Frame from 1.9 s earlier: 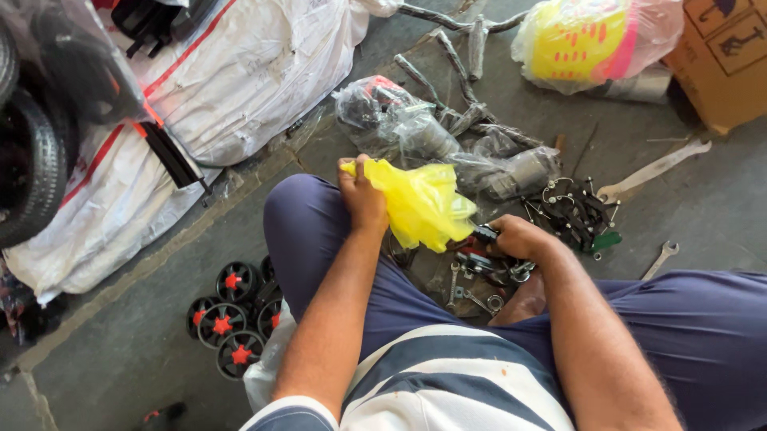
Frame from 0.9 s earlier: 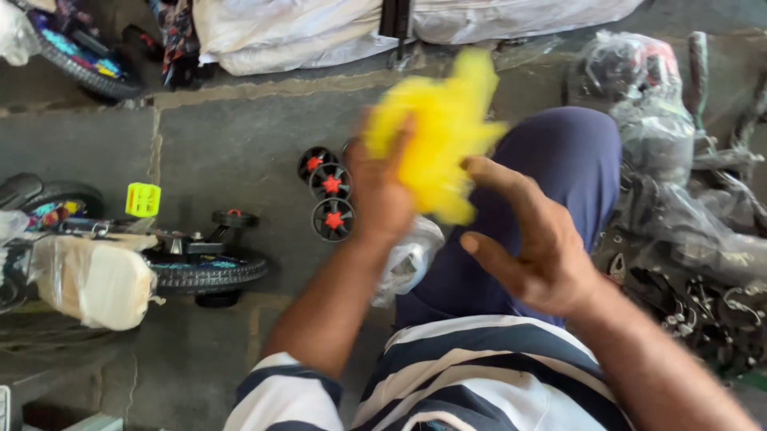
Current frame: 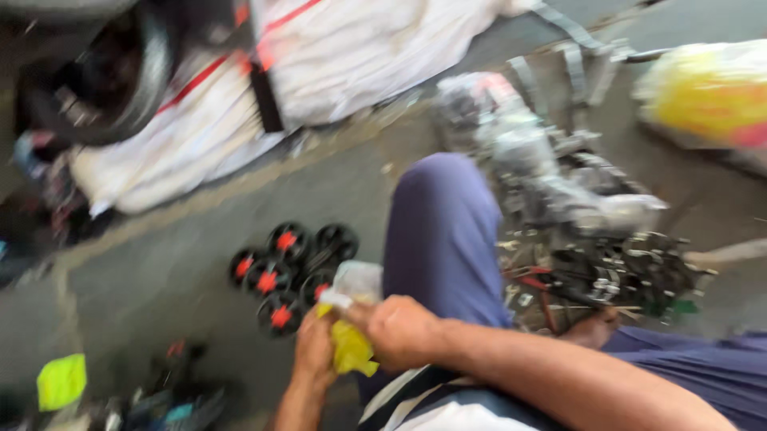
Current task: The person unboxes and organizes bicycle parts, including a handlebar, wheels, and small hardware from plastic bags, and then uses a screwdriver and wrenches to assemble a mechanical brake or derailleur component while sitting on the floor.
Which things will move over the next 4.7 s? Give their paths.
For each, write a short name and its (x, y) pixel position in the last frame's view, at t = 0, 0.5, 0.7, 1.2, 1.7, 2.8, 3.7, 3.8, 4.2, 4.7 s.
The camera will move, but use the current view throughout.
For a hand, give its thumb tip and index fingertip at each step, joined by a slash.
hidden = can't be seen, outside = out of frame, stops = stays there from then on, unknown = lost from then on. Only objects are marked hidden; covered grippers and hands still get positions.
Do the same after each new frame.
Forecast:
yellow plastic bag: (349, 344) (328, 320) (328, 287) hidden hidden hidden hidden hidden hidden hidden
translucent white plastic bag: (356, 285) (368, 278) (362, 269) (341, 297) (340, 311) (352, 321) hidden hidden hidden hidden
grey bottle in clear wrap: (617, 214) (617, 214) (617, 214) (617, 214) (617, 214) (617, 214) (593, 185) (587, 186) (555, 199) (550, 184)
left hand: (337, 309)/(347, 296) (329, 294)/(331, 283) (338, 291)/(339, 282) (351, 295)/(349, 287) (354, 300)/(353, 291) (333, 305)/(333, 279) (517, 205)/(502, 184) (535, 212)/(513, 181) (543, 204)/(526, 174) (490, 150)/(496, 153)
right hand: (379, 351)/(342, 299) (369, 348)/(323, 299) (349, 347)/(312, 317) (369, 367)/(366, 354) (367, 364)/(348, 357) (517, 226)/(520, 202) (570, 213)/(601, 203) (566, 211)/(597, 200) (537, 232)/(557, 199) (549, 222)/(545, 194)

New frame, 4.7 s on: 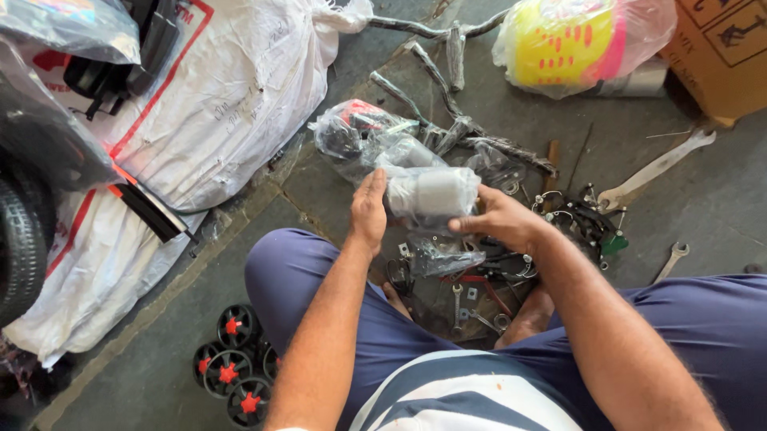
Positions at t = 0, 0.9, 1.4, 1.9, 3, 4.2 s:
grey bottle in clear wrap: (431, 194) (372, 178) (373, 191) stops
black brake caliper: hidden (552, 221) (502, 242) (468, 198) (458, 197) (408, 193)
left hand: (377, 172)/(389, 168) (408, 188)/(385, 174) (498, 260)/(493, 232) (445, 209)/(452, 211) (428, 205)/(435, 213) (418, 198)/(404, 194)
right hand: (453, 224)/(448, 192) (531, 244)/(529, 239) (504, 216)/(499, 223) (496, 223)/(484, 202) (463, 235)/(460, 222) (492, 292)/(477, 280)

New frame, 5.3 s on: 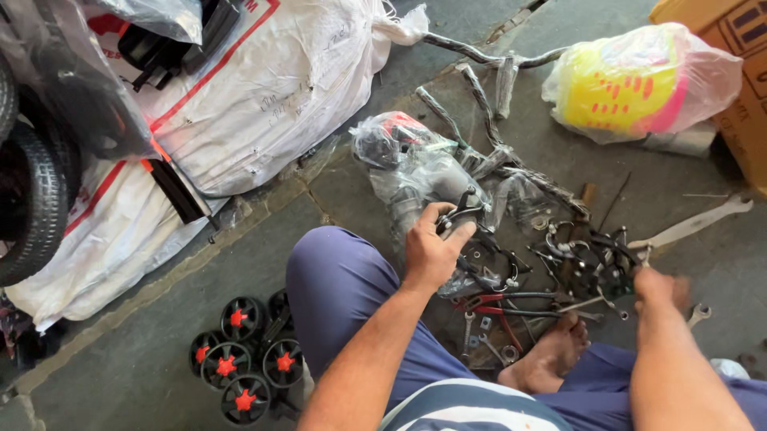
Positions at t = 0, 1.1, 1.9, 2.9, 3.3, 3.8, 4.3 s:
black brake caliper: (459, 212) (454, 226) (459, 227) (463, 228) (449, 225) (451, 239) (495, 240)
green-handled screwdriver: (614, 293) (528, 345) (521, 338) (522, 340) (510, 321) (486, 280) (489, 285)
left hand: (469, 226)/(454, 213) (471, 234)/(448, 224) (470, 232)/(453, 225) (472, 231)/(455, 219) (459, 225)/(443, 216) (469, 238)/(462, 231) (469, 237)/(478, 252)
right hand: (624, 262)/(634, 274) (570, 406)/(574, 375) (560, 411)/(564, 372) (555, 406)/(564, 370) (539, 368)/(542, 336) (489, 294)/(505, 258) (507, 268)/(501, 265)

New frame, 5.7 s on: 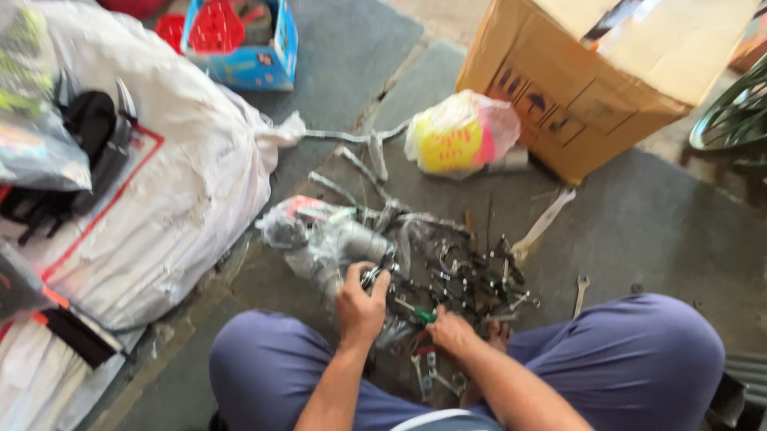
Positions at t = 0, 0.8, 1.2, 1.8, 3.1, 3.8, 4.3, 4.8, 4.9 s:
black brake caliper: (376, 274) (365, 259) (361, 265) (370, 264) (333, 253) (393, 285) (392, 288) (421, 315) (400, 306)
green-handled screwdriver: (415, 310) (476, 321) (465, 333) (466, 334) (427, 309) (420, 310) (414, 312) stops
left hand: (386, 272)/(372, 267) (380, 258)/(361, 259) (376, 261)/(357, 263) (378, 263)/(364, 260) (343, 251)/(333, 257) (369, 283)/(371, 281) (372, 287)/(371, 279) (435, 326)/(430, 304) (415, 314)/(413, 306)
right hand: (429, 335)/(431, 332) (526, 370)/(518, 331) (516, 376)/(506, 345) (527, 379)/(515, 357) (464, 327)/(468, 315) (408, 296)/(400, 305) (402, 301)/(397, 304) (465, 320)/(456, 266) (544, 240)/(559, 207)

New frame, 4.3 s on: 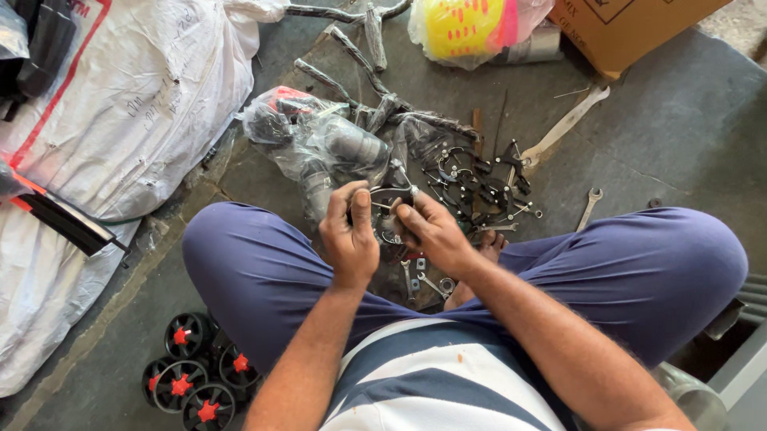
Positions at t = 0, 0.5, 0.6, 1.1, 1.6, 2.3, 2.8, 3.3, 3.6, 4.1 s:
black brake caliper: (388, 196) (417, 227) (396, 216) (377, 205) (366, 203) (380, 209) (378, 210) (378, 211) (359, 200) (352, 199)
long silver ring spanner: hidden hidden hidden hidden hidden (495, 191) (463, 222) (455, 228) (441, 251) (433, 261)
left hand: (363, 193)/(364, 185) (431, 239)/(429, 216) (410, 226)/(409, 217) (389, 236)/(389, 188) (377, 218)/(379, 188) (392, 216)/(387, 195) (390, 216)/(384, 196) (390, 218)/(382, 196) (378, 200)/(372, 191) (377, 201)/(365, 188)
right hand: (398, 211)/(393, 215) (465, 234)/(461, 173) (575, 145)/(605, 101) (524, 127)/(531, 125) (599, 111)/(602, 115) (479, 191)/(462, 188) (466, 214)/(457, 198) (459, 221)/(451, 203) (445, 234)/(431, 229) (436, 247)/(424, 242)

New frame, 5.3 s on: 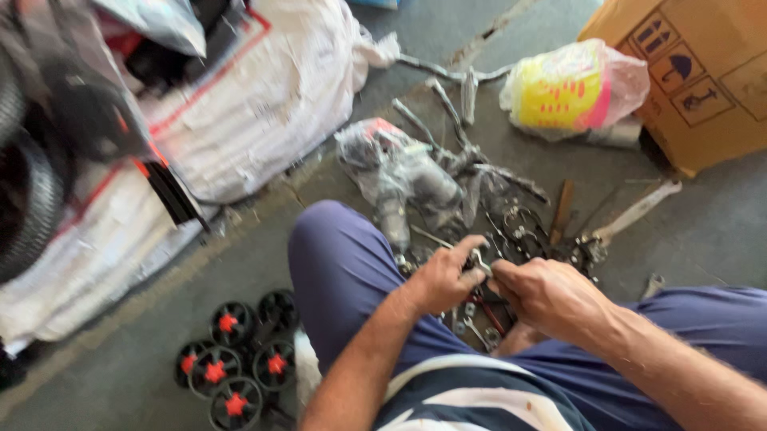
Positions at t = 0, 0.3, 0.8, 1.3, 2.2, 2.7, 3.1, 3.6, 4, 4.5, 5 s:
black brake caliper: (473, 257) (471, 282) (465, 263) (459, 231) (445, 222) (460, 236) (444, 229) (433, 241) (444, 243) (464, 253) (488, 283)
long silver ring spanner: (509, 279) (564, 278) (523, 270) (525, 247) (542, 252) (537, 243) (553, 245) (504, 255) (557, 285) (505, 274) (584, 279)
left hand: (479, 272)/(481, 240) (468, 294)/(483, 270) (474, 281)/(464, 229) (433, 214)/(460, 212) (443, 214)/(457, 209) (460, 220)/(461, 211) (436, 216)/(452, 217) (429, 216)/(433, 213) (431, 215)/(450, 233) (459, 232)/(463, 246) (482, 269)/(482, 281)
right hand: (497, 291)/(504, 283) (553, 285)/(548, 274) (491, 277)/(483, 245) (496, 241)/(499, 230) (481, 247)/(494, 252) (468, 248)/(481, 247) (491, 242)/(504, 229) (471, 255)/(474, 248) (477, 284)/(503, 265) (477, 261)/(478, 278) (512, 303)/(516, 291)

